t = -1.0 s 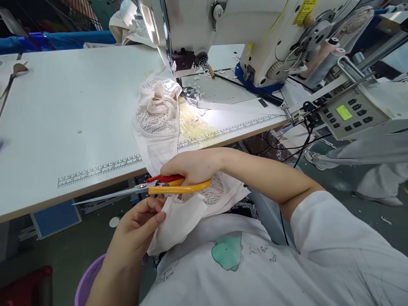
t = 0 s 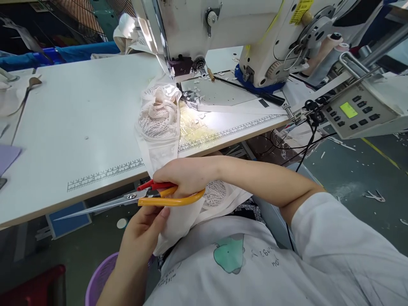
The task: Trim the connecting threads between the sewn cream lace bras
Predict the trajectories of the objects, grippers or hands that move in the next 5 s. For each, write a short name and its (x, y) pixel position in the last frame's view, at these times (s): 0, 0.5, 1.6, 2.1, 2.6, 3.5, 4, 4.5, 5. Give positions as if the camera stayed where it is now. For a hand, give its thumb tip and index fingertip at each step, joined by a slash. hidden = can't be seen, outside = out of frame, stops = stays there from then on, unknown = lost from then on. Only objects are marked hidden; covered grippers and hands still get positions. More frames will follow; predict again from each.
scissors with red and yellow handles: (135, 197) (199, 210) (194, 208) (197, 191) (256, 173) (247, 168) (208, 201) (215, 205) (238, 210)
cream lace bra: (190, 212) (177, 217) (179, 221) (197, 208) (212, 197) (206, 196) (195, 211) (190, 214) (204, 213)
left hand: (169, 207)/(167, 200) (159, 209)/(160, 215) (168, 208)/(168, 217) unknown
right hand: (170, 198)/(171, 190) (205, 236)/(213, 217) (191, 233)/(208, 218) (205, 213)/(202, 195) (244, 182)/(251, 178) (243, 174)/(243, 170) (212, 213)/(213, 203) (215, 218)/(221, 207) (229, 226)/(238, 215)

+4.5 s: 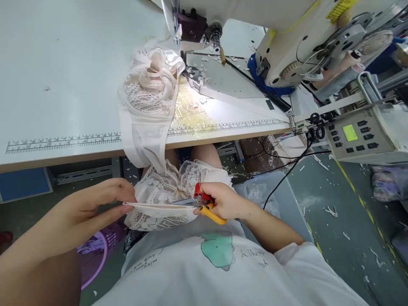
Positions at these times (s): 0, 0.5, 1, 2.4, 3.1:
scissors with red and yellow handles: (196, 202) (219, 210) (232, 184) (208, 195) (207, 194)
cream lace bra: (167, 208) (185, 209) (199, 199) (179, 205) (177, 205)
left hand: (131, 200)/(133, 209) (171, 194)/(169, 193) (200, 195)/(210, 179) (190, 188)/(176, 198) (189, 187)/(179, 197)
right hand: (194, 216)/(203, 205) (207, 226)/(218, 215) (210, 203)/(218, 188) (216, 225)/(217, 208) (210, 222)/(217, 206)

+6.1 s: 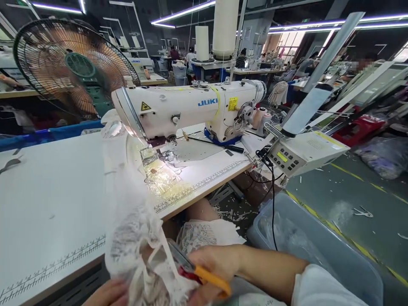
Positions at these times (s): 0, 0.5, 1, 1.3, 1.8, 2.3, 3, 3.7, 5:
scissors with red and yellow handles: (193, 271) (209, 247) (198, 262) outside (181, 259) (167, 263) (164, 250) (160, 257) (193, 279)
cream lace bra: (143, 259) (150, 292) outside outside outside (176, 299) (187, 283) (190, 284) outside
right hand: outside/(194, 291) (197, 267)/(205, 252) (191, 278)/(202, 264) outside (191, 266)/(191, 261) (179, 280)/(185, 257) (185, 255)/(187, 246) (181, 254)/(186, 247) outside/(211, 296)

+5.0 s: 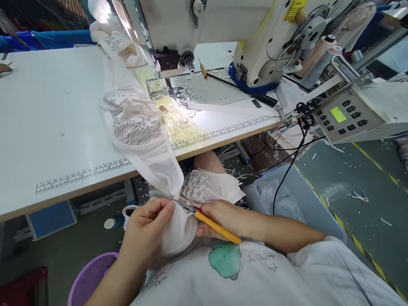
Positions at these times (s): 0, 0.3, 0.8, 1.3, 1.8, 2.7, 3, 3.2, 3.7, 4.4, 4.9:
scissors with red and yellow handles: (194, 211) (220, 190) (218, 188) (249, 170) (254, 170) (195, 206) (206, 203) (222, 204) (227, 176) (221, 175) (219, 195)
cream lace bra: (177, 229) (188, 219) (193, 209) (188, 204) (192, 203) (176, 222) (175, 221) (182, 222) (201, 215) (197, 214) (189, 219)
left hand: (176, 205)/(174, 215) (178, 215)/(180, 206) (175, 213)/(179, 207) (163, 216)/(167, 212) (170, 215)/(177, 214) (153, 219)/(163, 222) (137, 219)/(144, 217) (161, 204)/(166, 206) (199, 192)/(191, 162) (201, 188)/(204, 198) (193, 185)/(188, 198)
right hand: (196, 237)/(209, 225) (204, 210)/(214, 196) (210, 196)/(212, 189) (235, 177)/(239, 173) (239, 179)/(243, 175) (199, 219)/(200, 208) (202, 221)/(210, 209) (210, 223)/(219, 212) (209, 195)/(216, 185) (211, 199)/(215, 186) (215, 220)/(230, 202)

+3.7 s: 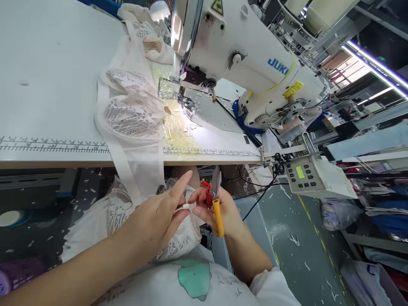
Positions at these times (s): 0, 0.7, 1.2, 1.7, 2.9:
scissors with red and yellow handles: (215, 197) (211, 196) (197, 215) (196, 216) (206, 209)
cream lace bra: (180, 234) (174, 232) (163, 236) (158, 238) (159, 241)
left hand: (183, 207)/(191, 175) (187, 203)/(184, 215) (179, 198)/(168, 210) (176, 199)/(169, 209) (169, 204)/(164, 213)
right hand: (193, 213)/(200, 203) (197, 218)/(200, 205) (189, 243)/(205, 224) (184, 239)/(203, 226) (189, 230)/(197, 218)

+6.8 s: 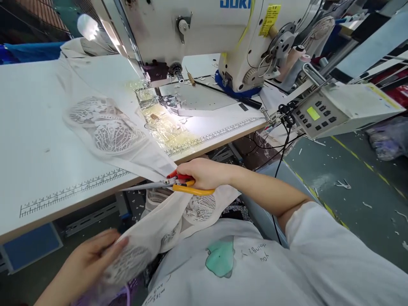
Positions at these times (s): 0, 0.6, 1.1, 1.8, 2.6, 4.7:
scissors with red and yellow handles: (172, 183) (158, 190) (148, 188) (147, 191) (182, 212) (191, 213)
cream lace bra: (163, 229) (177, 214) (181, 214) (186, 211) (162, 218) (171, 209)
left hand: (131, 231)/(128, 243) (166, 205)/(167, 212) (169, 201)/(164, 207) (174, 198)/(173, 197) (159, 205)/(161, 216) (177, 218)/(182, 226)
right hand: (181, 189)/(189, 183) (172, 195)/(180, 186) (172, 190)/(178, 183) (169, 192)/(176, 184) (187, 238)/(201, 221) (199, 216)/(198, 213)

